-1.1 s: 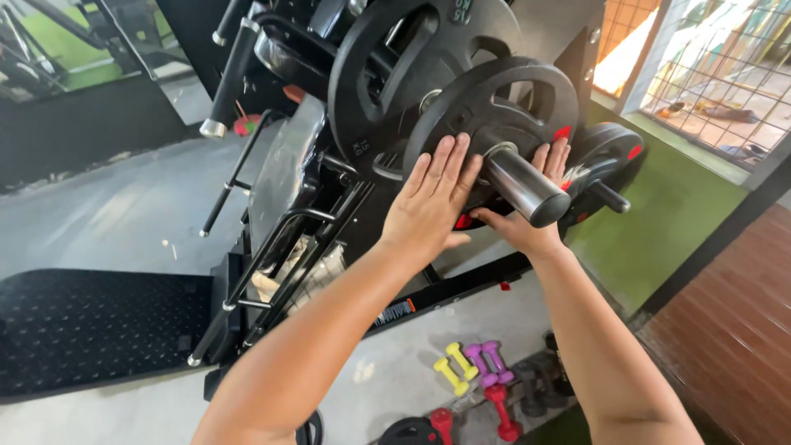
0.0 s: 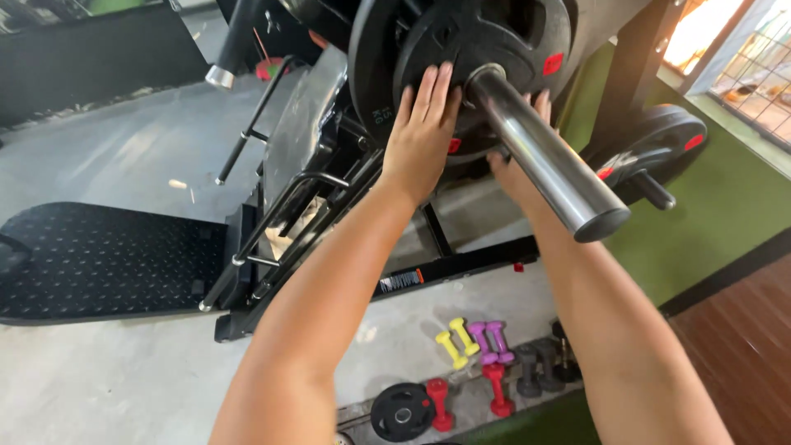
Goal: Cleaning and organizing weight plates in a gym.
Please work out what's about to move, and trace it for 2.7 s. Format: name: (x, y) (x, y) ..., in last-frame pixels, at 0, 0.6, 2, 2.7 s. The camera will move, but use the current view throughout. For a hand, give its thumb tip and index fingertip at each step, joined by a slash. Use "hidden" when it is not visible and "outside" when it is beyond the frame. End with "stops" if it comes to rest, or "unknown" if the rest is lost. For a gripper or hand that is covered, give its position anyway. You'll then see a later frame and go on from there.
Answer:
left hand: (440, 137)/(456, 91) (311, 419)/(274, 371) outside outside
right hand: (487, 161)/(528, 99) (334, 371)/(328, 318) (282, 419)/(286, 399) (284, 404)/(291, 386)

